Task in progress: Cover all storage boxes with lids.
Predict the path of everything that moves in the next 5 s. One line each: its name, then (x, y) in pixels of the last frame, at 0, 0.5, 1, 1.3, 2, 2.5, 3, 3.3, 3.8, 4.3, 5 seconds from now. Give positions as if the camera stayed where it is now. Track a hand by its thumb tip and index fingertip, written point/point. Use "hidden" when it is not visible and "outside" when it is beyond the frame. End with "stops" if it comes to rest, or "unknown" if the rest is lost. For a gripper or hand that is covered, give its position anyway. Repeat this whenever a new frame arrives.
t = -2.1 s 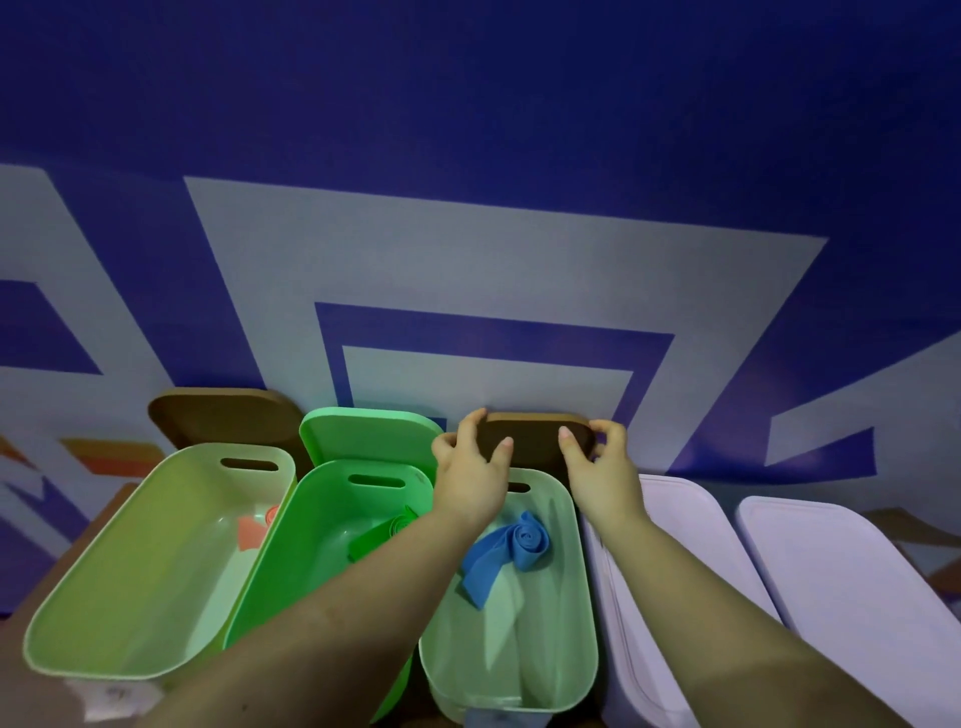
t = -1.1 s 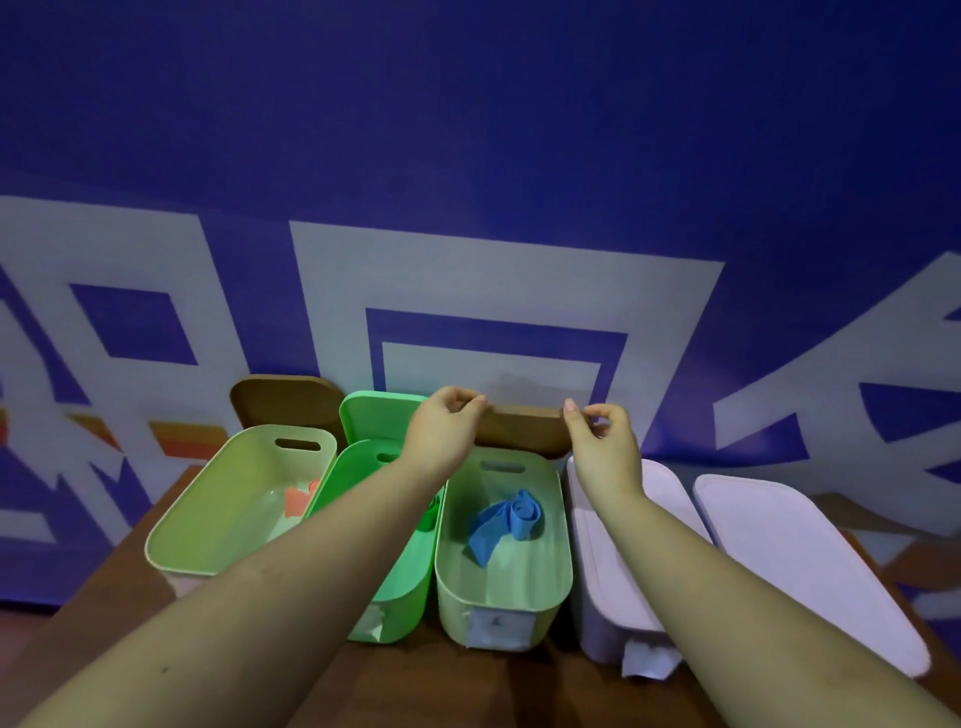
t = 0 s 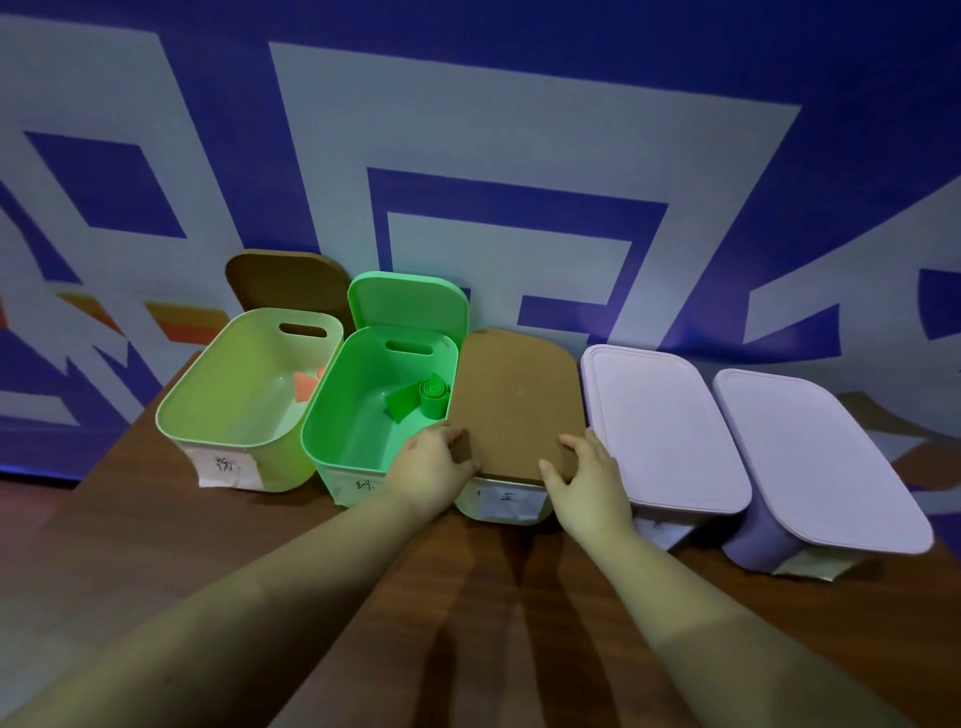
left hand: (478, 457)/(461, 420) (474, 452)/(457, 416) (512, 412)/(482, 364) (516, 384)/(491, 340) (512, 388)/(488, 347) (513, 457)/(486, 406) (468, 390)/(458, 347) (450, 377)/(432, 338) (397, 350)/(367, 318) (364, 306)/(341, 282) (377, 280)/(362, 271)
right hand: (543, 459)/(558, 436) (542, 462)/(556, 437) (526, 414)/(557, 374) (520, 389)/(550, 354) (526, 401)/(547, 362) (523, 452)/(547, 407) (499, 411)/(532, 367) (465, 389)/(493, 343) (420, 369)/(446, 330) (383, 329)/(424, 293) (412, 285)/(453, 275)

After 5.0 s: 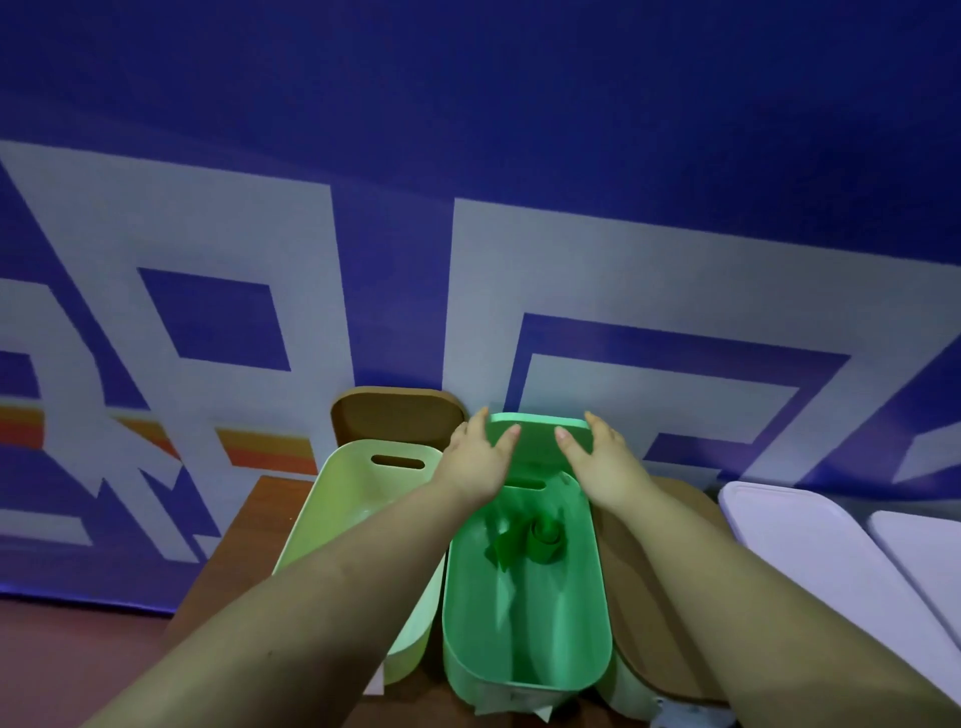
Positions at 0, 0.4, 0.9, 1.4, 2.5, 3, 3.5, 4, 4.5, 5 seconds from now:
green plastic lid: (538, 443) (536, 445) (552, 423) (547, 478) (524, 560) (525, 563) (519, 571) stops
left hand: (518, 423)/(485, 404) (500, 412)/(477, 413) (506, 370)/(488, 369) (496, 451)/(478, 460) (499, 657)/(462, 570) (501, 627)/(469, 545) (529, 654)/(494, 545) (530, 526)/(502, 470) (513, 519)/(497, 462) (352, 406)/(332, 396)
right hand: (557, 428)/(587, 409) (570, 415)/(586, 427) (601, 372)/(616, 385) (597, 459)/(616, 484) (543, 652)/(585, 577) (549, 633)/(580, 560) (555, 640)/(578, 554) (527, 522)/(555, 476) (519, 527)/(539, 475) (430, 440)/(467, 400)

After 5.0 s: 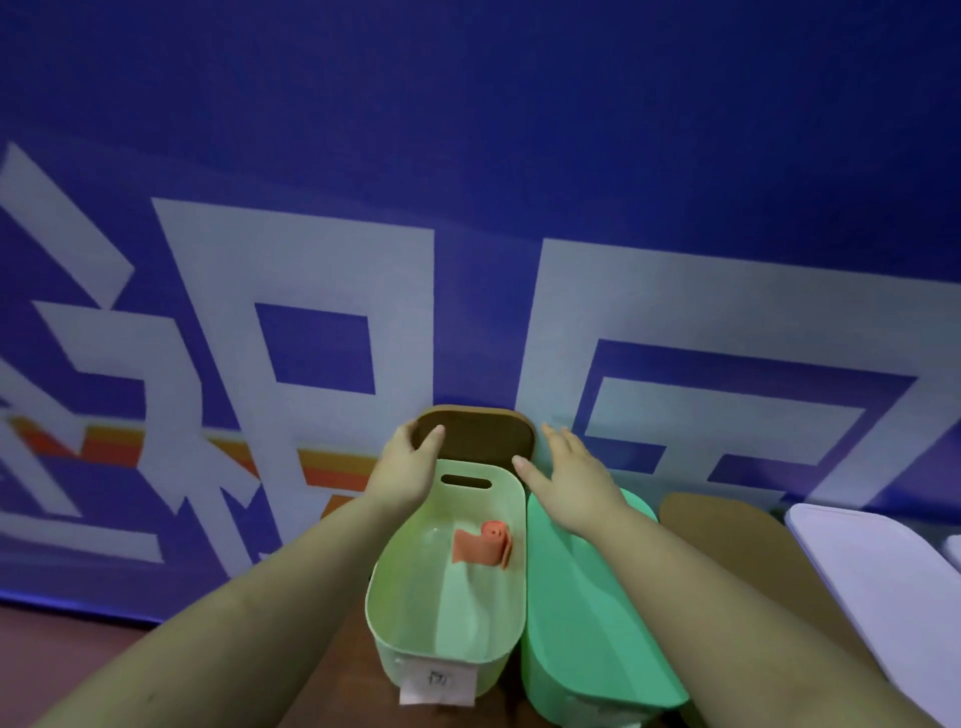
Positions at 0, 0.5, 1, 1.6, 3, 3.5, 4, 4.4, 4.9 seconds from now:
brown plastic lid: (475, 435) (476, 433) (468, 435) (463, 411) (448, 551) stops
left hand: (442, 422)/(417, 415) (444, 412)/(422, 396) (430, 409)/(418, 402) (420, 349)/(410, 355) (411, 646)/(389, 543) (430, 599)/(405, 531) (434, 606)/(388, 522) (440, 603)/(392, 515) (439, 612)/(394, 526)
right hand: (514, 455)/(542, 419) (497, 422)/(526, 412) (504, 409)/(520, 416) (520, 358)/(540, 369) (468, 619)/(497, 564) (466, 604)/(501, 547) (463, 598)/(518, 536) (466, 590)/(518, 535) (465, 608)/(515, 544)

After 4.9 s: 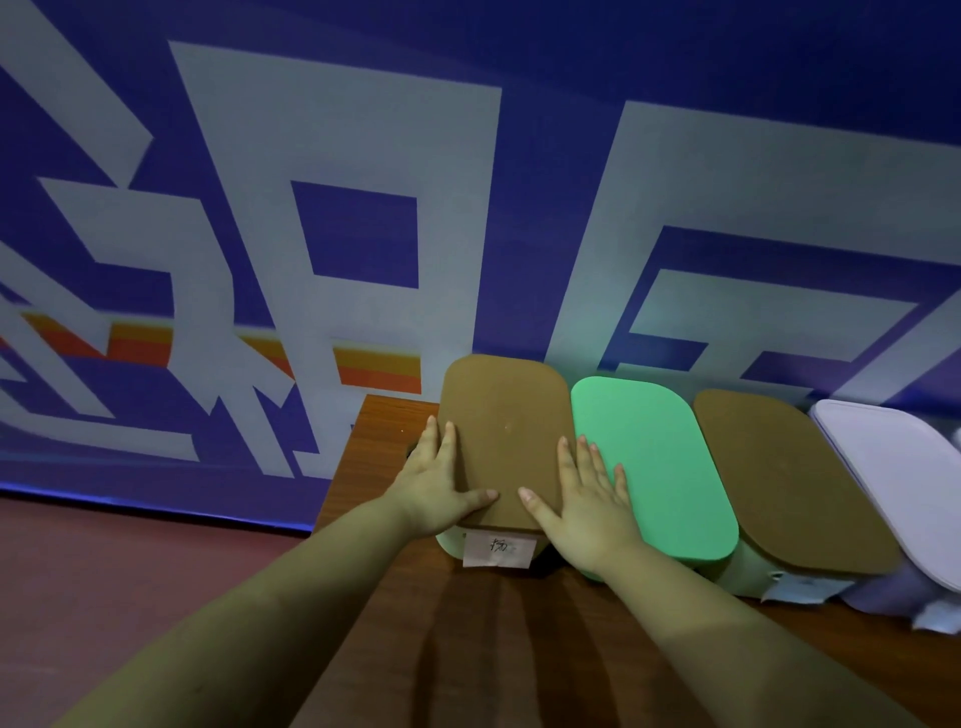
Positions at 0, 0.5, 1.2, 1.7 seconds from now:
left hand: (500, 487)/(447, 415) (509, 483)/(452, 414) (504, 393)/(477, 351) (502, 398)/(478, 357)
right hand: (523, 484)/(565, 431) (532, 494)/(563, 432) (512, 393)/(538, 356) (511, 396)/(536, 361)

